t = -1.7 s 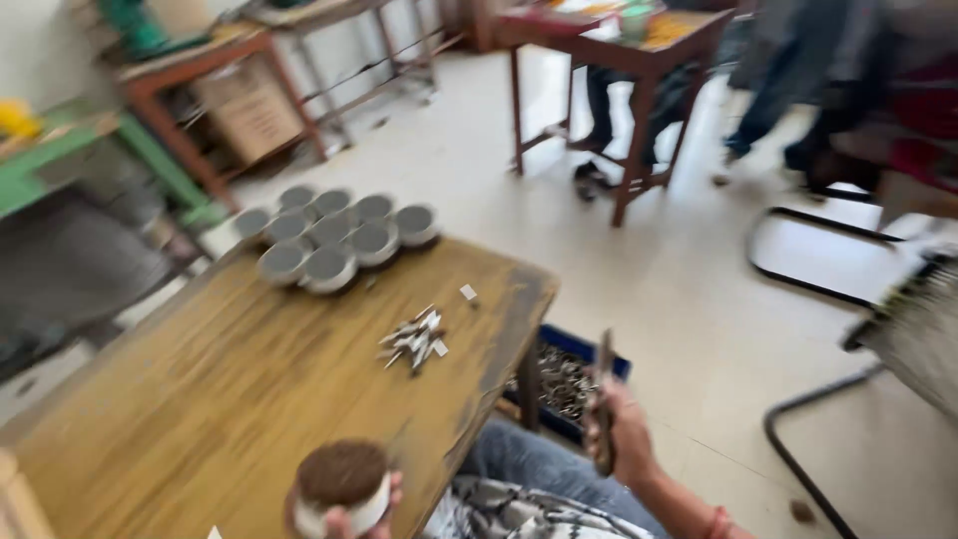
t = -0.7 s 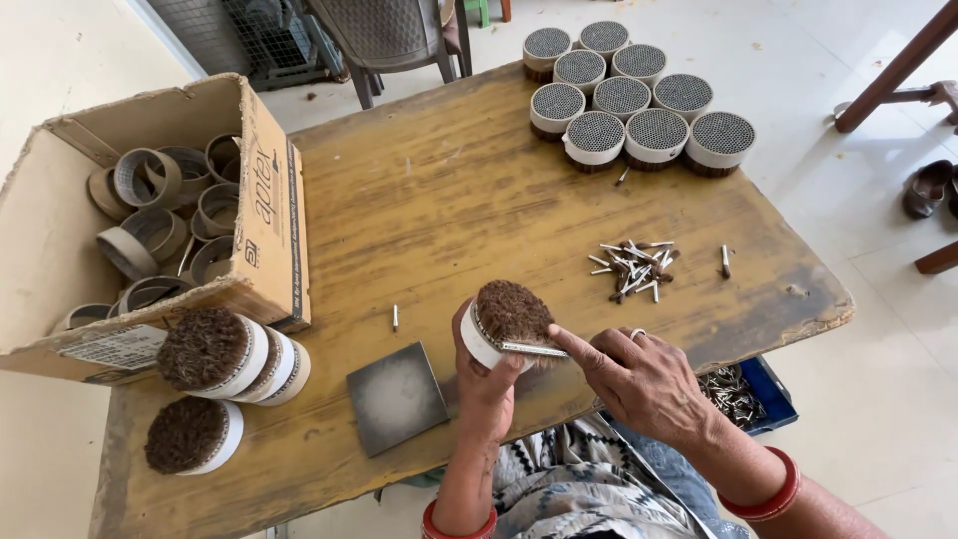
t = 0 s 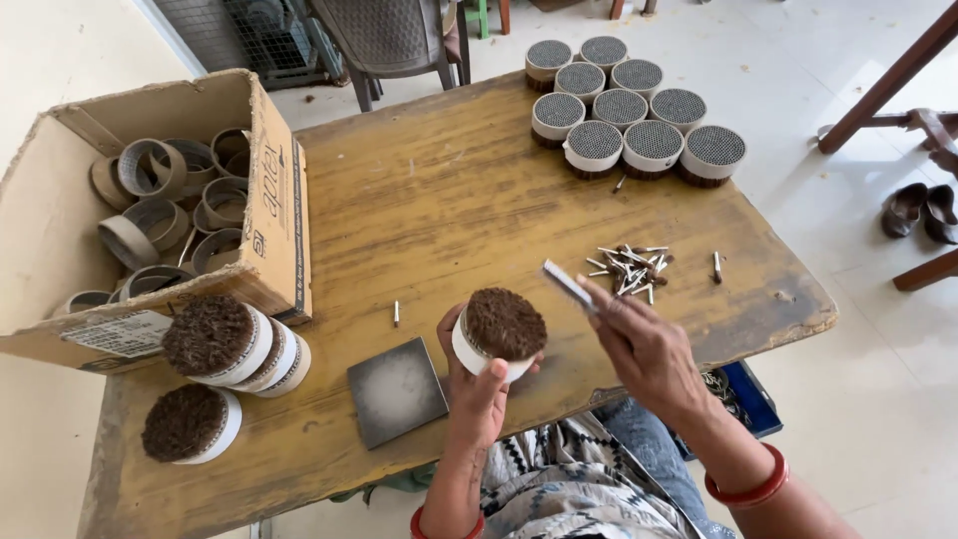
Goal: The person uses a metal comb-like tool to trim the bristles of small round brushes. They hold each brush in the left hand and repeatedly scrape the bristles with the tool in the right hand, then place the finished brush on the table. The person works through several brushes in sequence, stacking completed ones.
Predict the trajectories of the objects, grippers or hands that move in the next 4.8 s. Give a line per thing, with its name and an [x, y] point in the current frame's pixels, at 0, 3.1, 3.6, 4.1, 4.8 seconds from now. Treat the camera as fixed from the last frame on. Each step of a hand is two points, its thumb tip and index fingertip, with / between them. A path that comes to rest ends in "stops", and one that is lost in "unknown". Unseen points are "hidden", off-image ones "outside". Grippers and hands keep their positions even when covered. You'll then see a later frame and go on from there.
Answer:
metal comb with dark handle: [587, 298] [886, 386] [714, 340] [651, 335] [537, 375]
right hand: [602, 320]/[592, 279] [894, 359]/[878, 320] [725, 343]/[685, 318] [660, 378]/[653, 337] [566, 387]/[534, 347]

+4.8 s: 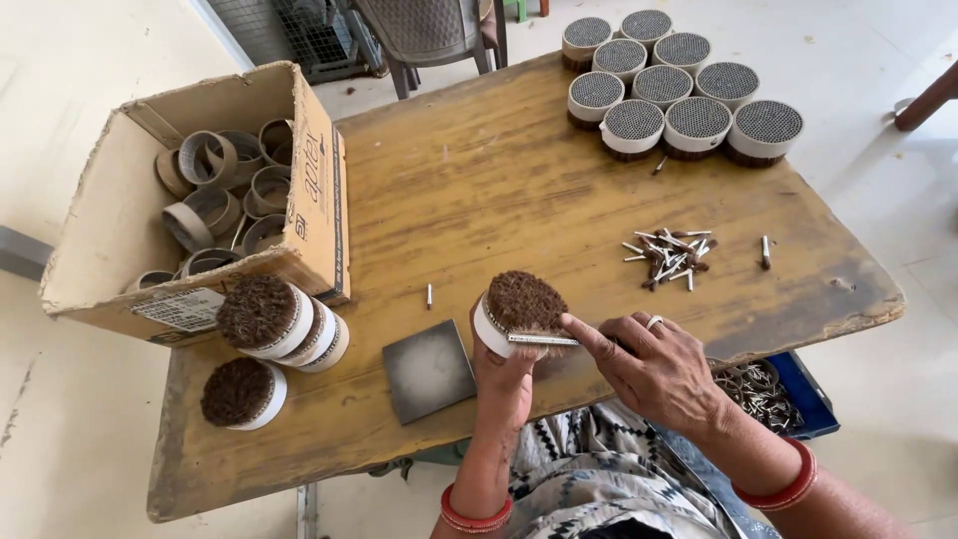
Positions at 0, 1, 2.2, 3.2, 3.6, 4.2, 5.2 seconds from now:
metal comb with dark handle: [569, 343] [566, 347] [624, 208] [579, 285] [549, 361] [578, 353] [570, 369]
round white brush with brown bristles: [519, 313] [515, 322] [529, 392] [505, 337] stops
left hand: [532, 347]/[499, 296] [512, 362]/[500, 305] [522, 428]/[497, 327] [519, 393]/[485, 314] [505, 379]/[484, 309] [508, 366]/[487, 309] [509, 382]/[483, 317]
right hand: [598, 357]/[568, 314] [595, 354]/[563, 316] [635, 235]/[631, 190] [602, 305]/[587, 264] [576, 365]/[542, 332] [599, 358]/[575, 322] [592, 359]/[564, 331]

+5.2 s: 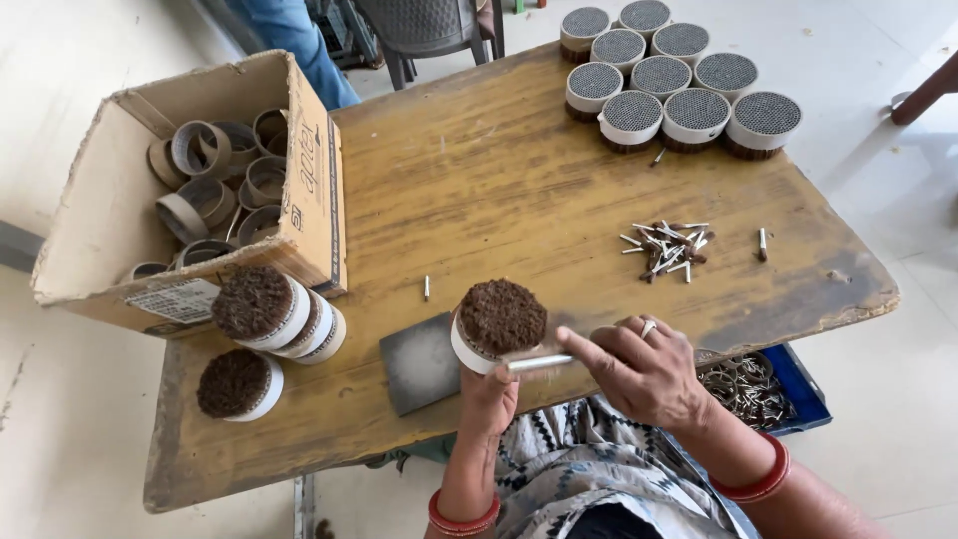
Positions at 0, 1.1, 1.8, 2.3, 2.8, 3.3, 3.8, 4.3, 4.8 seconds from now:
metal comb with dark handle: [566, 358] [558, 361] [559, 319] [603, 294] [594, 312] [611, 296] [621, 281] [614, 279] [620, 289]
round white brush with brown bristles: [498, 325] [501, 335] [513, 348] [537, 349] [553, 358] [557, 358] [417, 348] [408, 352] [427, 358]
left hand: [504, 373]/[477, 309] [498, 375]/[490, 320] [507, 395]/[518, 329] [574, 394]/[506, 315] [591, 403]/[527, 321] [581, 399]/[549, 321] [458, 361]/[377, 340] [448, 373]/[362, 339] [468, 383]/[394, 332]
right hand: [587, 348]/[560, 320] [585, 360]/[554, 333] [577, 332]/[551, 297] [582, 334]/[573, 310] [580, 347]/[577, 336] [601, 319]/[590, 315] [607, 290]/[592, 282] [596, 287]/[585, 280] [597, 293]/[590, 286]

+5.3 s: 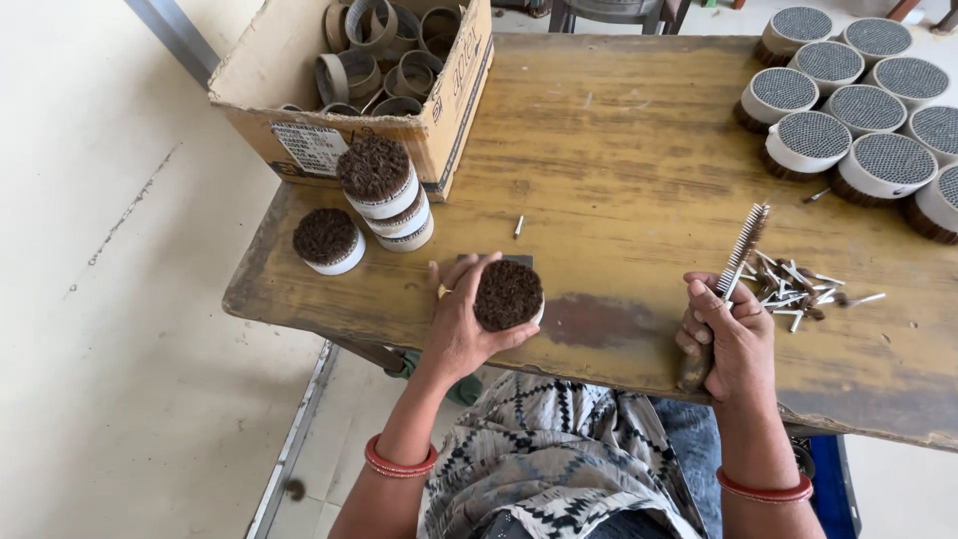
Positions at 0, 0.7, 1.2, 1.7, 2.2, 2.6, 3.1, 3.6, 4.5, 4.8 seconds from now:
metal comb with dark handle: [724, 293] [726, 288] [731, 288] [728, 292] [732, 288] [737, 286] [725, 297] [914, 319] outside outside
round white brush with brown bristles: [509, 296] [506, 283] [505, 286] [493, 290] [504, 326] [485, 319] [315, 222] hidden hidden hidden
round white brush with brown bristles: [940, 202] [940, 202] [940, 202] [940, 202] [940, 202] [940, 202] [940, 202] [940, 202] [946, 226] [814, 203]
left hand: [536, 331]/[484, 251] [536, 319]/[490, 242] [534, 323]/[478, 243] [517, 314]/[480, 258] [439, 305]/[524, 301] [430, 314]/[494, 291] [351, 249]/[272, 199] [717, 225]/[731, 145] [937, 268]/outside [844, 234]/[856, 160]
right hand: [699, 288]/[693, 280] [701, 284]/[695, 277] [706, 285]/[699, 278] [705, 285]/[697, 277] [707, 284]/[700, 274] [713, 288]/[705, 279] [701, 298]/[695, 287] [880, 324]/[879, 302] outside [957, 334]/[951, 320]

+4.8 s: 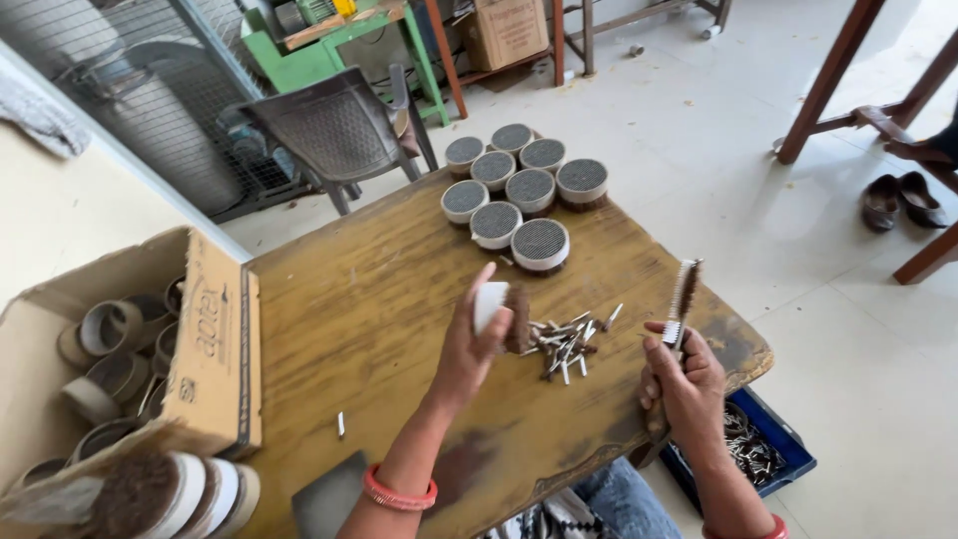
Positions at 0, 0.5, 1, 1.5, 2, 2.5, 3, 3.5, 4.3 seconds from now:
metal comb with dark handle: [672, 338] [523, 401] [461, 467] [509, 342] [449, 472] [477, 359] [430, 501] [457, 361] [428, 462]
round white brush with brown bristles: [500, 314] [458, 416] [465, 425] [480, 464] [451, 429] [452, 464] [443, 441] [464, 478] [448, 447]
left hand: [530, 327]/[507, 268] [435, 461]/[410, 410] [427, 478]/[400, 418] outside/[395, 441] [412, 498]/[375, 434] [393, 527]/[410, 445] [390, 527]/[359, 448] outside/[373, 459] [409, 528]/[372, 455]
right hand: [652, 341]/[648, 329] [543, 419]/[518, 383] [496, 475]/[449, 438] [514, 361]/[507, 323] [481, 478]/[433, 442] [484, 389]/[479, 376] [464, 491]/[411, 469] [473, 384]/[470, 374] [456, 463]/[415, 436]

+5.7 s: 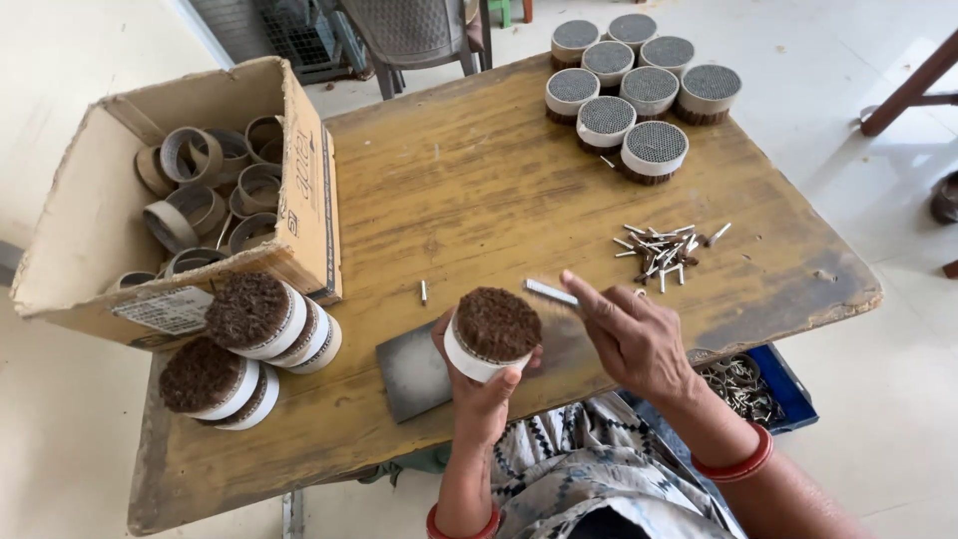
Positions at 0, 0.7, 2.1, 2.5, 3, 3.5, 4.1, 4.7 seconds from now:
metal comb with dark handle: [573, 301] [532, 312] [562, 366] [543, 355] [528, 289] [546, 365] [574, 310] [536, 336]
round white brush with brown bristles: [493, 332] [499, 342] [488, 335] [490, 342] [493, 354] [491, 343] stops
left hand: [515, 367]/[472, 303] [515, 377]/[479, 306] [516, 378]/[465, 306] [520, 376]/[467, 307] [515, 389]/[474, 316] [519, 377]/[467, 309] [511, 379]/[469, 308] [521, 381]/[470, 309]
right hand: [590, 303]/[579, 261] [554, 327]/[524, 287] [582, 351]/[562, 315] [565, 360]/[529, 323] [554, 320]/[526, 280] [572, 362]/[533, 333] [585, 319]/[570, 278] [560, 346]/[528, 305]

